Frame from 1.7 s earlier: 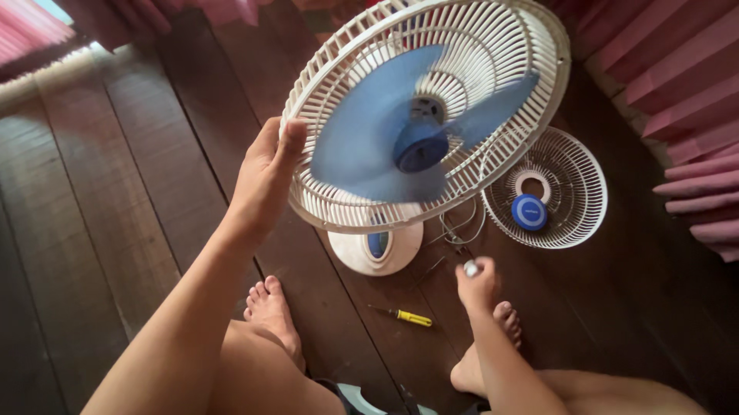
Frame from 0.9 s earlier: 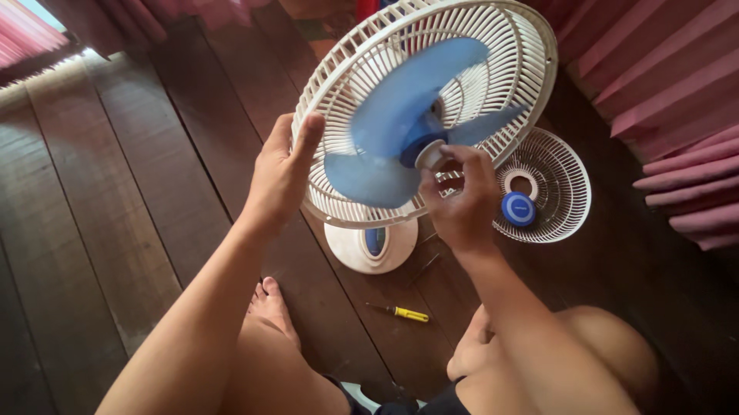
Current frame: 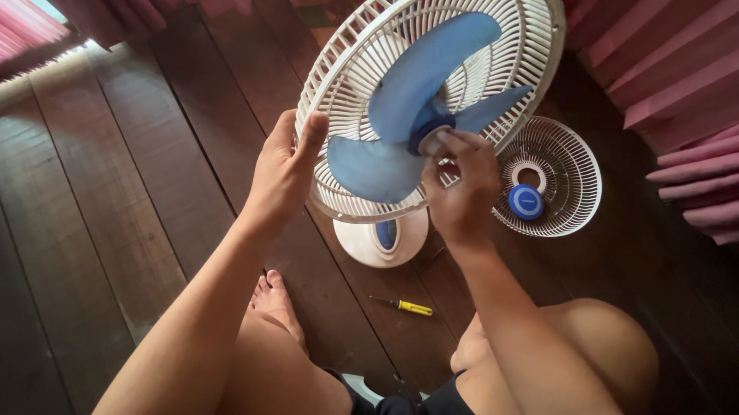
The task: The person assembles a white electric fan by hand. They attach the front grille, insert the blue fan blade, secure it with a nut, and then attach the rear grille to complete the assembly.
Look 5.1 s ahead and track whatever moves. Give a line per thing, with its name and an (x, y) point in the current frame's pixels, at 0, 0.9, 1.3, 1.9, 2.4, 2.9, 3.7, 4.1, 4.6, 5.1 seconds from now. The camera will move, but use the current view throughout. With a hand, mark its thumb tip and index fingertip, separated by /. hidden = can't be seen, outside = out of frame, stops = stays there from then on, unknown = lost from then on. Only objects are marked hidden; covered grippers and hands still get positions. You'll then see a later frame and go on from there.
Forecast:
left hand: (318, 117)/(324, 114) (315, 115)/(322, 114) (312, 115)/(322, 116) (306, 110)/(323, 119) (310, 112)/(324, 119) (311, 111)/(324, 119) (312, 111)/(325, 116) (318, 110)/(325, 114) (358, 135)/(326, 114) (365, 142)/(331, 124)
right hand: (430, 156)/(440, 135) (427, 161)/(450, 140) (428, 161)/(451, 143) (426, 160)/(452, 144) (426, 156)/(451, 142) (430, 154)/(448, 150) (431, 153)/(450, 144) (429, 156)/(451, 142) (427, 156)/(449, 139) (428, 157)/(457, 149)

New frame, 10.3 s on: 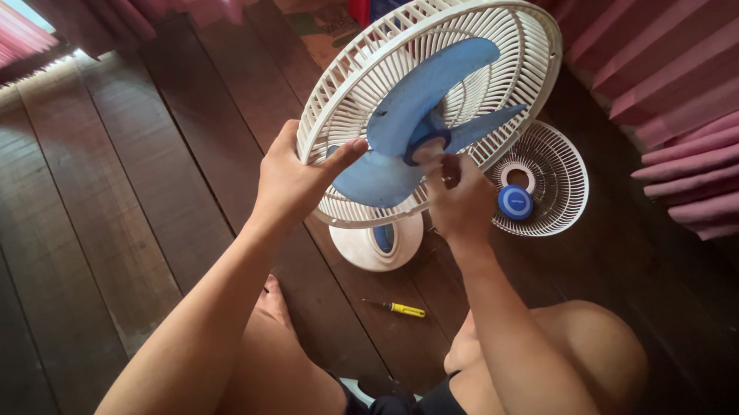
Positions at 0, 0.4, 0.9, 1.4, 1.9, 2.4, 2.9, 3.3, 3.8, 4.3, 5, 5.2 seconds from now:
white electric fan with rear grille: (420, 121) (420, 122) (421, 122) (423, 122) (423, 125) (420, 126) (420, 124) (418, 125) (417, 136) (416, 144) (395, 152) (395, 153)
blue three-bladed fan rotor: (420, 131) (420, 131) (419, 131) (423, 130) (422, 137) (419, 135) (419, 133) (417, 133) (418, 143) (416, 146) (388, 156) (386, 159)
small white blade nut: (430, 151) (429, 152) (429, 152) (434, 149) (433, 159) (431, 158) (431, 155) (428, 154) (428, 159) (429, 163) (398, 178) (395, 181)
left hand: (361, 146)/(327, 140) (361, 145)/(327, 140) (362, 146)/(327, 140) (361, 178)/(335, 134) (366, 176)/(334, 138) (366, 172)/(332, 138) (365, 171)/(331, 138) (365, 169)/(332, 136) (361, 168)/(326, 139) (349, 165)/(325, 135) (292, 142)/(292, 129) (291, 146)/(298, 142)
right hand: (427, 160)/(438, 163) (419, 162)/(442, 155) (421, 165)/(441, 151) (430, 167)/(435, 154) (437, 152)/(445, 158) (425, 160)/(444, 154) (422, 164)/(438, 149) (420, 168)/(439, 148) (455, 160)/(479, 124) (367, 312)/(355, 298) (500, 188)/(514, 186) (495, 191)/(521, 166)

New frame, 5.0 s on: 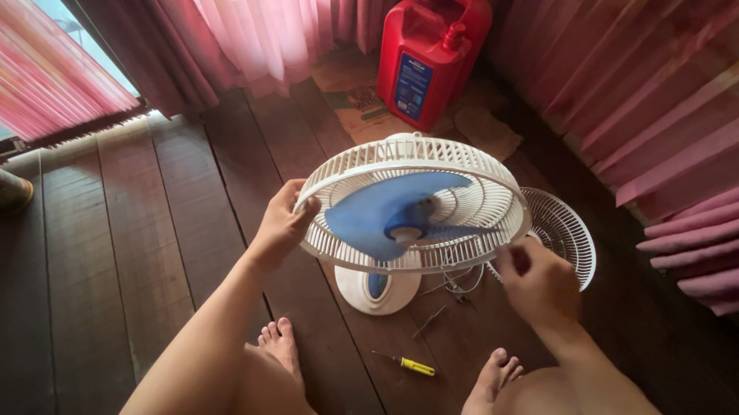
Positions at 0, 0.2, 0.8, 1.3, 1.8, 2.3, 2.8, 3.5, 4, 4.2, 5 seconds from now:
white electric fan with rear grille: (404, 212) (405, 213) (421, 197) (419, 197) (417, 192) (420, 186) (419, 192) (419, 201) (427, 200) stops
blue three-bladed fan rotor: (398, 216) (397, 217) (414, 203) (411, 206) (411, 195) (411, 189) (412, 198) (409, 209) (432, 266) stops
small white blade nut: (405, 235) (403, 237) (422, 222) (414, 223) (414, 214) (416, 210) (414, 216) (410, 228) (386, 236) hidden hidden
left hand: (316, 198)/(317, 187) (315, 201)/(321, 198) (320, 197)/(332, 183) (305, 178)/(326, 179) (302, 152)/(327, 158) (305, 148)/(329, 156) (300, 164)/(325, 168) (297, 173)/(322, 179) (304, 245)/(299, 232) (295, 318)/(291, 309) (447, 324)/(447, 308)
right hand: (497, 250)/(511, 249) (494, 253)/(518, 232) (515, 223)/(512, 218) (556, 212)/(514, 197) (548, 174)/(505, 196) (550, 171)/(505, 184) (554, 188)/(509, 212) (559, 206)/(527, 205) (538, 286)/(545, 271) (532, 288)/(539, 275) (510, 282)/(532, 252)

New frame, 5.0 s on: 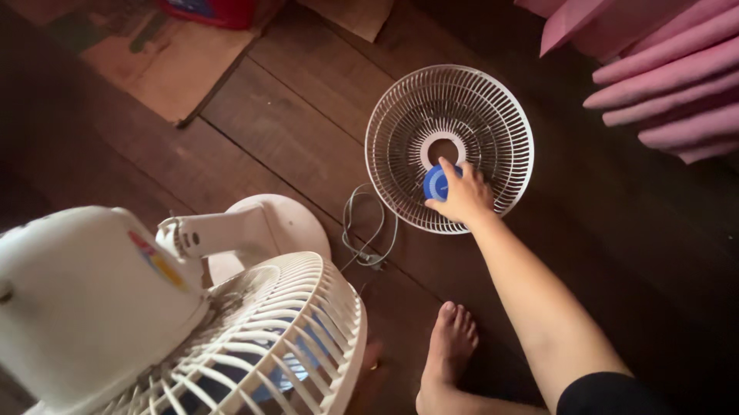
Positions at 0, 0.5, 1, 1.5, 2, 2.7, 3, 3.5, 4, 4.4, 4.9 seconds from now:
round white front grille: (448, 150) (448, 150) (449, 139) (654, 59) outside (550, 278) (524, 309) (515, 290) (504, 333) (456, 327) (426, 330)
round blue grille cap: (441, 183) (501, 149) (554, 143) outside hidden hidden hidden hidden hidden outside outside
left hand: (366, 317)/(359, 297) (440, 249)/(444, 228) (457, 229)/(461, 217) (639, 224)/(588, 201) unknown
right hand: (427, 207)/(443, 156) (484, 157)/(520, 119) (541, 153)/(582, 113) outside unknown

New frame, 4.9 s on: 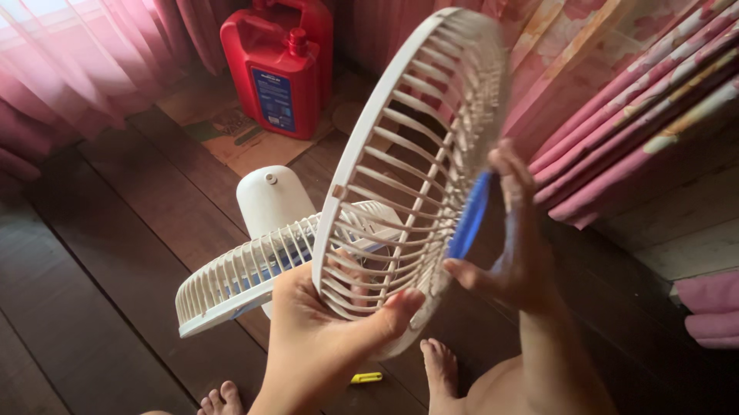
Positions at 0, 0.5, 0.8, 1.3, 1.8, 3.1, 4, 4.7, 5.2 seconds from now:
round white front grille: (416, 184) (410, 179) (441, 188) (500, 192) (548, 198) (649, 296) (558, 265) (350, 338) (319, 317)
round blue grille cap: (470, 218) (466, 206) (487, 230) (530, 246) (557, 266) (617, 270) (525, 317) (365, 379) (329, 352)
left hand: (412, 302)/(405, 274) (356, 250)/(345, 235) (356, 253)/(338, 219) (467, 285)/(351, 176) (506, 286)/(420, 173) (501, 259)/(441, 240) (440, 362)/(340, 299) outside/(208, 393) (261, 385)/(171, 368)
right hand: (444, 258)/(506, 151) (469, 252)/(538, 152) (555, 218)/(583, 134) (576, 241)/(608, 159) (598, 275)/(667, 204) (687, 271)/outside (690, 310)/(665, 238) (444, 314)/(449, 260) (401, 309)/(428, 239)

